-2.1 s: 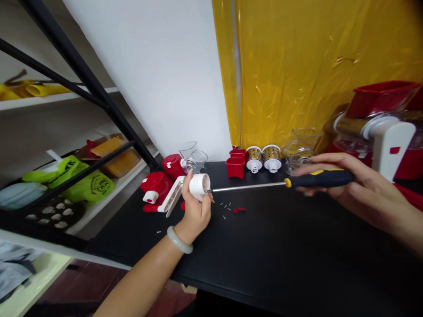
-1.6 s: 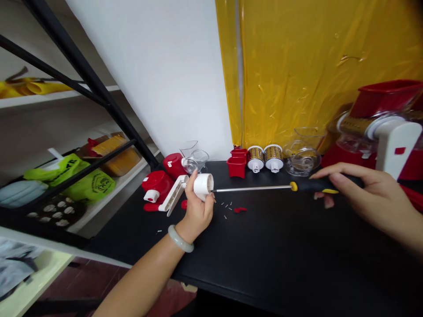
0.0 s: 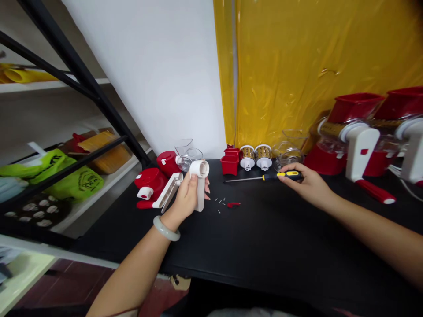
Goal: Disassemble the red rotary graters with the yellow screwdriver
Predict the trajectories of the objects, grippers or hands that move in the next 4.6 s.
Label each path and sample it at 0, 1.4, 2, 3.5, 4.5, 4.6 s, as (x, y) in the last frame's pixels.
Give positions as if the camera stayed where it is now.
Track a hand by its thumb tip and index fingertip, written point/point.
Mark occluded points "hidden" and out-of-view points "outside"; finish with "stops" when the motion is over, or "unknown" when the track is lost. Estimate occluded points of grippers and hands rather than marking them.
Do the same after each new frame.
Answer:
yellow and black screwdriver: (264, 177) (264, 188) stops
white crank arm with red handle: (198, 176) (174, 238) (162, 190) (205, 205) (219, 198) (218, 196)
white crank arm cover: (200, 193) (246, 204) (185, 181) hidden hidden hidden
left hand: (195, 174)/(208, 173) (189, 244)/(166, 230) (180, 202)/(164, 182) (218, 166)/(229, 188) (221, 210)/(220, 207) (220, 208)/(219, 205)
right hand: (279, 177)/(281, 173) (274, 234)/(264, 238) (186, 176)/(181, 184) (217, 193)/(217, 193) (226, 201)/(224, 202) (226, 200)/(226, 202)

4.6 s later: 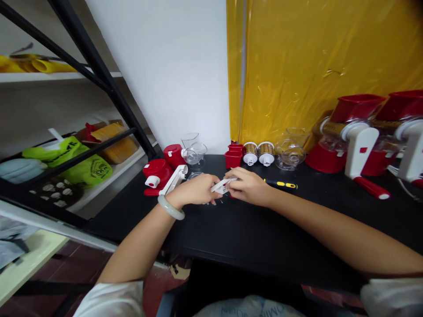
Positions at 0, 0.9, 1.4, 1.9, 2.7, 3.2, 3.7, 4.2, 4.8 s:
white crank arm with red handle: (221, 186) (226, 184) (229, 188) (183, 159) (175, 169) (174, 170) (162, 166) (169, 169) (171, 172)
left hand: (223, 196)/(222, 194) (224, 196)/(228, 187) (230, 197)/(229, 184) (184, 170)/(178, 166) (177, 176)/(169, 175) (176, 176)/(170, 169) (162, 172)/(158, 164) (169, 174)/(167, 168) (171, 179)/(166, 173)
right hand: (229, 190)/(228, 192) (229, 186)/(229, 179) (233, 189)/(231, 183) (220, 235)/(208, 231) (221, 220)/(226, 222) (223, 215)/(225, 213) (174, 176)/(173, 173) (172, 183)/(172, 171) (213, 181)/(209, 176)

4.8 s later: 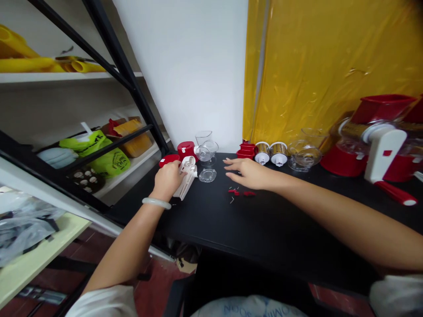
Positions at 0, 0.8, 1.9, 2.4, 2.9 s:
yellow and black screwdriver: (277, 180) (277, 180) (275, 178) (325, 163) (328, 163)
white crank arm with red handle: (185, 166) (189, 159) (185, 166) stops
clear plastic grater housing: (305, 152) (305, 152) (318, 138) (271, 147) (227, 156)
left hand: (185, 173)/(180, 167) (202, 157)/(194, 155) (318, 125)/(308, 125) unknown
right hand: (227, 176)/(222, 172) (369, 109)/(408, 83) (289, 185)/(289, 180) (349, 172)/(348, 167) (355, 170)/(354, 167)

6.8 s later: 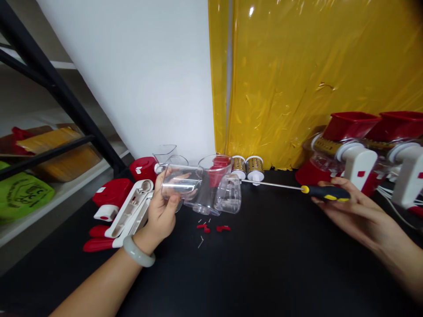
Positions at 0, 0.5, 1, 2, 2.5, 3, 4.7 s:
yellow and black screwdriver: (305, 189) (306, 191) (306, 189) (303, 195) (299, 200) hidden (306, 201)
clear plastic grater housing: (202, 187) (200, 185) (200, 186) (198, 192) (196, 195) (196, 194) (196, 189)
right hand: (337, 198)/(333, 183) (340, 199)/(334, 180) (338, 200)/(332, 180) (331, 185)/(315, 190) (319, 198)/(320, 194) unknown

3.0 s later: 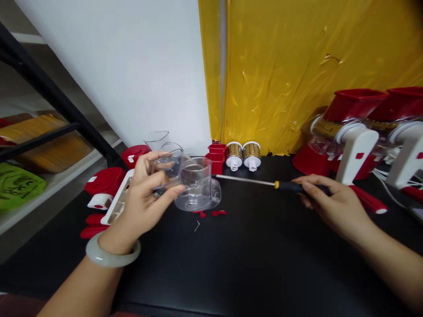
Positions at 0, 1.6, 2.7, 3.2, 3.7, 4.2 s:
yellow and black screwdriver: hidden (301, 184) (289, 180) (292, 178) (294, 182) (288, 186)
clear plastic grater housing: (188, 180) (190, 175) (180, 174) (184, 174) (185, 176) hidden
left hand: (179, 186)/(170, 194) (157, 157)/(170, 158) (138, 172)/(152, 166) (141, 175)/(152, 180) (144, 176)/(153, 184) unknown

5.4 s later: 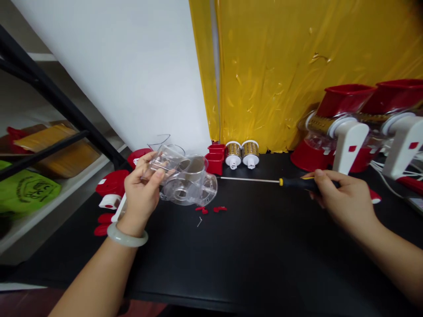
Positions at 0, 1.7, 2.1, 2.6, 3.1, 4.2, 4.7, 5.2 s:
yellow and black screwdriver: (281, 181) (281, 183) (275, 179) (278, 182) (272, 173) (272, 180) (273, 178) (278, 177)
clear plastic grater housing: (183, 178) (182, 173) (176, 172) (171, 179) (178, 184) (183, 190) (185, 191) (193, 184)
left hand: (164, 171)/(158, 178) (154, 165)/(161, 163) (146, 162)/(157, 165) (137, 172)/(149, 177) (155, 178)/(160, 184) (156, 185)/(160, 190) (160, 185)/(161, 190) (170, 170)/(164, 183)
right hand: (311, 172)/(304, 181) (310, 172)/(303, 192) (329, 165)/(296, 171) (361, 167)/(311, 177) (313, 157)/(298, 166) (296, 174)/(297, 174) (292, 180)/(297, 172) (291, 173)/(298, 175)

